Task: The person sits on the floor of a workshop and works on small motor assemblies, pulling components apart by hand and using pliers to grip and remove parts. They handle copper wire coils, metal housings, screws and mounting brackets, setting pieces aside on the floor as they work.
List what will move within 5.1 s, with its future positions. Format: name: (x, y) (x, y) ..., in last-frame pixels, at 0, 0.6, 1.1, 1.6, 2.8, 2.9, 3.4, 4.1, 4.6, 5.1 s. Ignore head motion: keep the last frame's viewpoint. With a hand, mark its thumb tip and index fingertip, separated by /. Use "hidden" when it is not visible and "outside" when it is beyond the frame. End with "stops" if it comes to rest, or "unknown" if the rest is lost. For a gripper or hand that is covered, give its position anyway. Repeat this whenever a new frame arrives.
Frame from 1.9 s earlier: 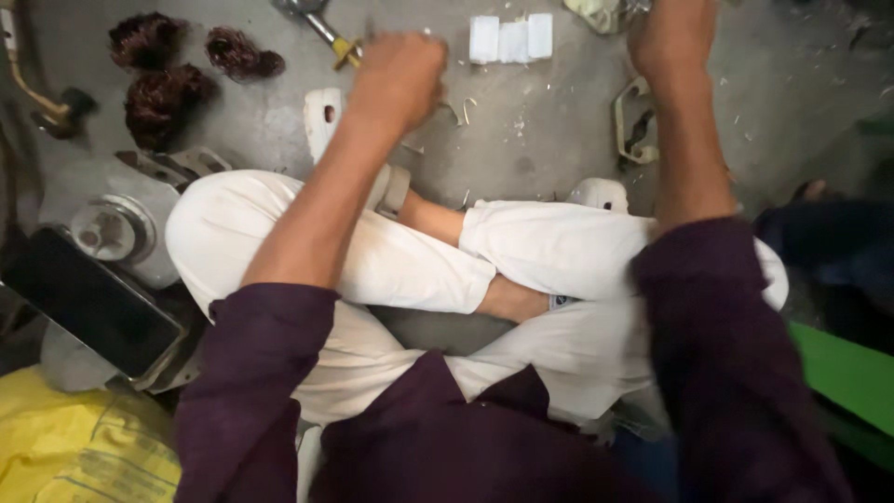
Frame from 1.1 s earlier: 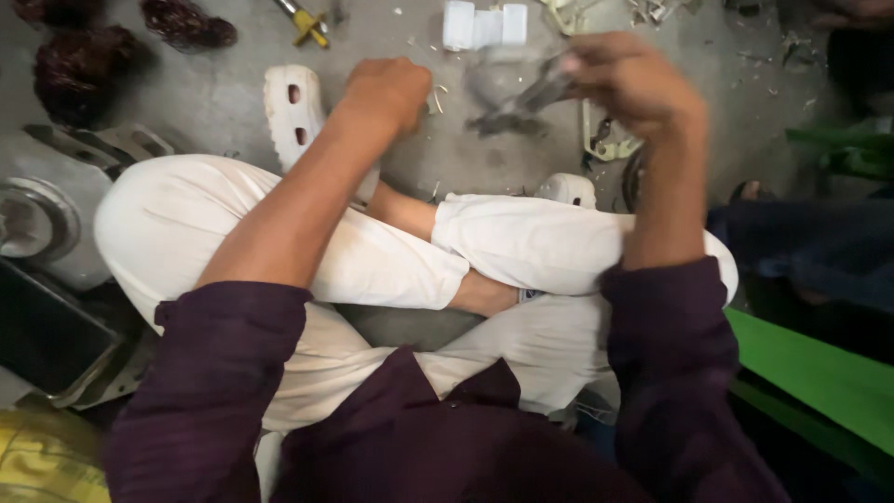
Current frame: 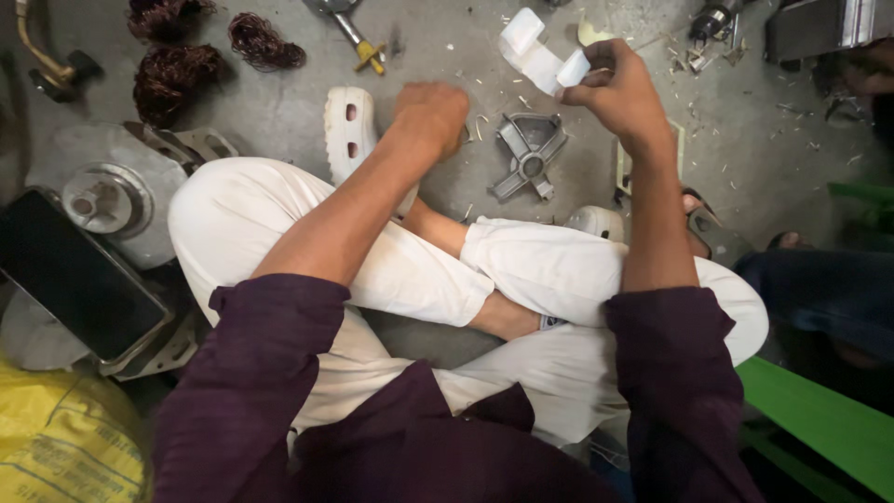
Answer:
white folded plastic strip: (542, 59) (513, 62) (521, 30) (521, 37) (498, 46) (492, 40) (504, 58) (602, 63) (689, 146) (758, 213)
left hand: (454, 131)/(457, 95) (489, 38)/(470, 10) outside/(494, 1) (494, 24)/(511, 12) (502, 43)/(479, 18) (501, 40)/(475, 17) (512, 59)/(496, 30) (468, 18)/(452, 11) (502, 21)/outside (498, 103)/(498, 80)
right hand: (560, 97)/(584, 50) (545, 102)/(557, 42) (559, 77)/(565, 21) (528, 87)/(529, 33) (498, 103)/(511, 37) (513, 83)/(521, 28) (514, 80)/(529, 45) (581, 75)/(610, 57) (878, 48)/outside (553, 167)/(561, 132)

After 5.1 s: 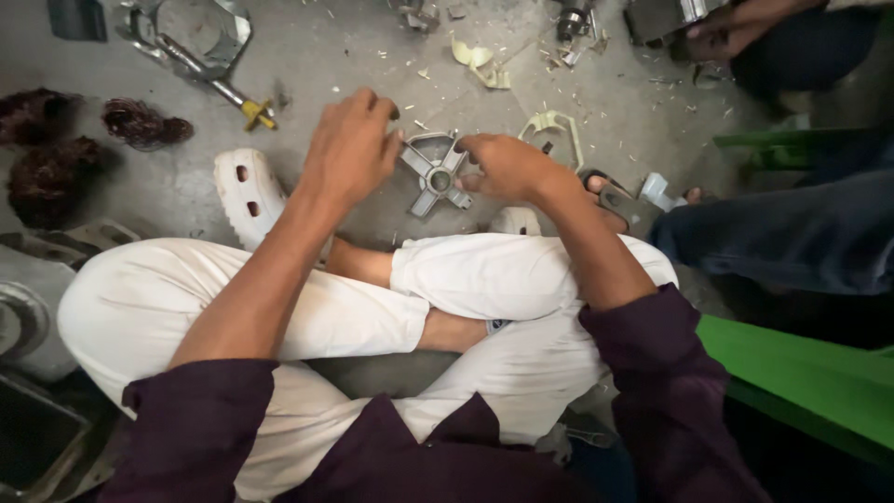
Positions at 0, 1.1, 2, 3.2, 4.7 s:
cross-shaped metal bracket: (439, 177) (433, 129) (450, 122) (414, 156) (445, 151)
shiny metal ring frame: (193, 32) (143, 6) outside hidden hidden
grey motor housing with connectors: hidden hidden outside hidden (394, 48)
left hand: (396, 139)/(390, 119) (247, 34)/(237, 7) outside unknown
right hand: (468, 185)/(467, 151) (442, 161)/(453, 84) (455, 143)/(469, 77) (426, 169)/(435, 116) (486, 58)/(496, 7)

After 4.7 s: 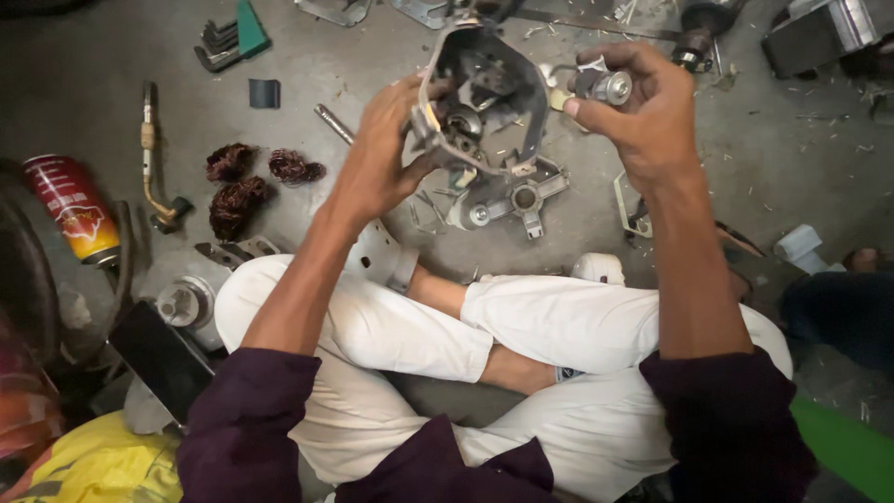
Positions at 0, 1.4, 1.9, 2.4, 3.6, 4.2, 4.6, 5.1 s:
grey motor housing with connectors: (482, 105) (498, 189) (496, 204) (470, 228) (453, 252) (436, 280) (434, 279) (453, 257)
small cylindrical metal fitting: (601, 87) (529, 110) (481, 128) (494, 148) (517, 188) (497, 232) (496, 224) (503, 191)
left hand: (441, 161)/(442, 98) (497, 187)/(503, 164) (471, 160)/(491, 167) (456, 161)/(461, 185) (456, 193)/(456, 215) (461, 236)/(458, 253) (461, 235)/(450, 249) (461, 210)/(458, 215)
right hand: (572, 109)/(586, 59) (527, 118)/(525, 118) (577, 91)/(571, 90) (515, 173)/(502, 126) (513, 223)/(508, 175) (526, 246)/(516, 216) (528, 243)/(513, 209) (514, 218)/(516, 191)

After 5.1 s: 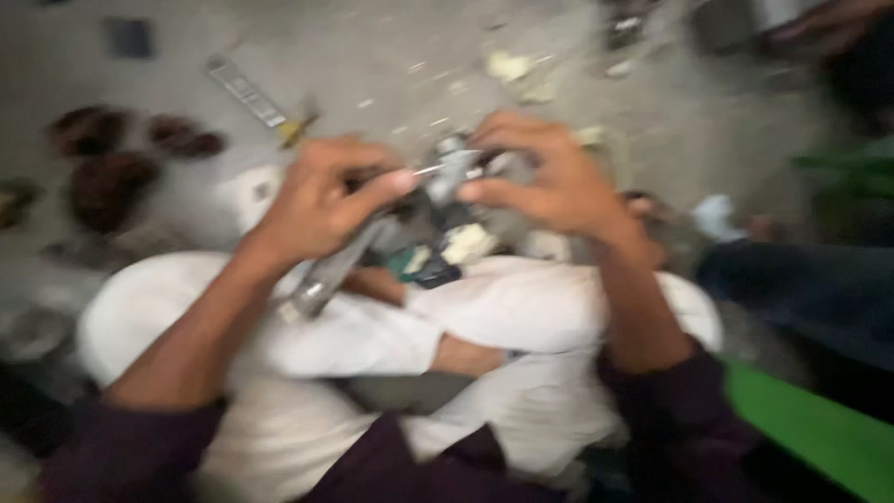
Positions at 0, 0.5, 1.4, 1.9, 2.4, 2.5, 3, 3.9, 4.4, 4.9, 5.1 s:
grey motor housing with connectors: (398, 245) (420, 234) (402, 236) (396, 240) (376, 224) (379, 226) (376, 216) (380, 208) (374, 211) (377, 214) (368, 209)
small cylindrical metal fitting: (453, 168) (448, 182) (454, 157) (449, 157) (451, 172) (449, 166) (469, 190) (464, 169) (446, 146) (471, 188) (448, 160)
left hand: (404, 189)/(400, 194) (419, 196)/(414, 183) (413, 183)/(415, 192) (413, 201)/(416, 196) (411, 178)/(410, 170) (418, 185)/(414, 177) (427, 197)/(414, 188) (415, 181)/(408, 174) (427, 191)/(414, 182) (429, 197)/(417, 188) (429, 190)/(415, 182)
right hand: (466, 199)/(466, 168) (471, 169)/(459, 154) (537, 130)/(459, 133) (590, 124)/(456, 141) (558, 87)/(462, 139) (598, 107)/(460, 157) (635, 78)/(496, 126) (616, 90)/(486, 118) (621, 79)/(484, 122) (629, 90)/(511, 145) (550, 67)/(479, 116)

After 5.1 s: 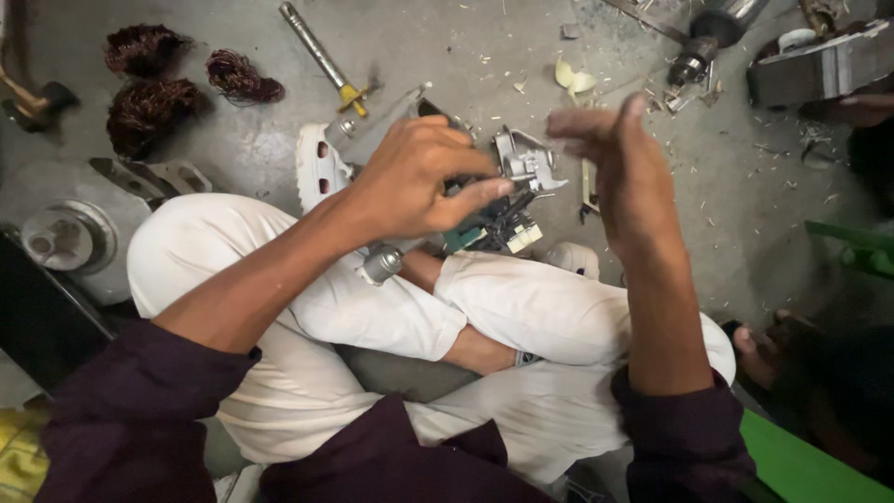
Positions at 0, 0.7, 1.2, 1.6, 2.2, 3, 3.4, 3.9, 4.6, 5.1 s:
grey motor housing with connectors: (440, 198) (445, 192) (450, 186) (447, 187) (445, 191) (433, 182) stops
right hand: (647, 102)/(559, 131) (683, 109)/(589, 117) (658, 110)/(570, 127) (756, 116)/(649, 87) (636, 126)/(564, 119) (697, 98)/(599, 89) (738, 104)/(621, 89) (716, 116)/(626, 126) (656, 112)/(570, 113) (671, 113)/(586, 123)

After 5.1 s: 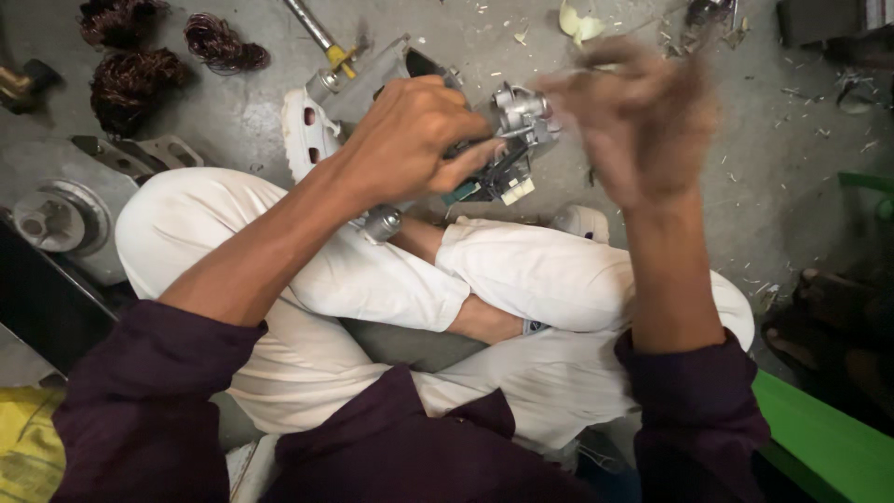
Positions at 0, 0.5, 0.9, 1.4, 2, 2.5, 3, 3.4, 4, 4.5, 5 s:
grey motor housing with connectors: (426, 147) (427, 145) (422, 145) (425, 147) (420, 144) (419, 143) (423, 151) (431, 147) (434, 90) (413, 28) (404, 74)
small cylindrical metal fitting: (525, 115) (527, 112) (525, 118) (526, 117) (526, 115) (528, 107) (535, 120) (538, 146) (498, 202) (541, 172) (648, 96)
left hand: (491, 153)/(474, 141) (493, 148)/(475, 136) (491, 152)/(475, 139) (493, 156)/(468, 148) (493, 151)/(467, 142) (493, 146)/(475, 134) (501, 157)/(477, 146) (504, 157)/(480, 147) (488, 88)/(466, 86) outside/(425, 2) (470, 78)/(482, 55)
right hand: (682, 51)/(587, 68) (741, 53)/(640, 14) (689, 75)/(593, 69) (771, 53)/(659, 20) (674, 29)/(584, 46) (651, 29)/(570, 54) (592, 42)/(536, 81) (699, 17)/(628, 54) (523, 193)/(532, 177) (515, 162)/(530, 156) (633, 118)/(658, 74)

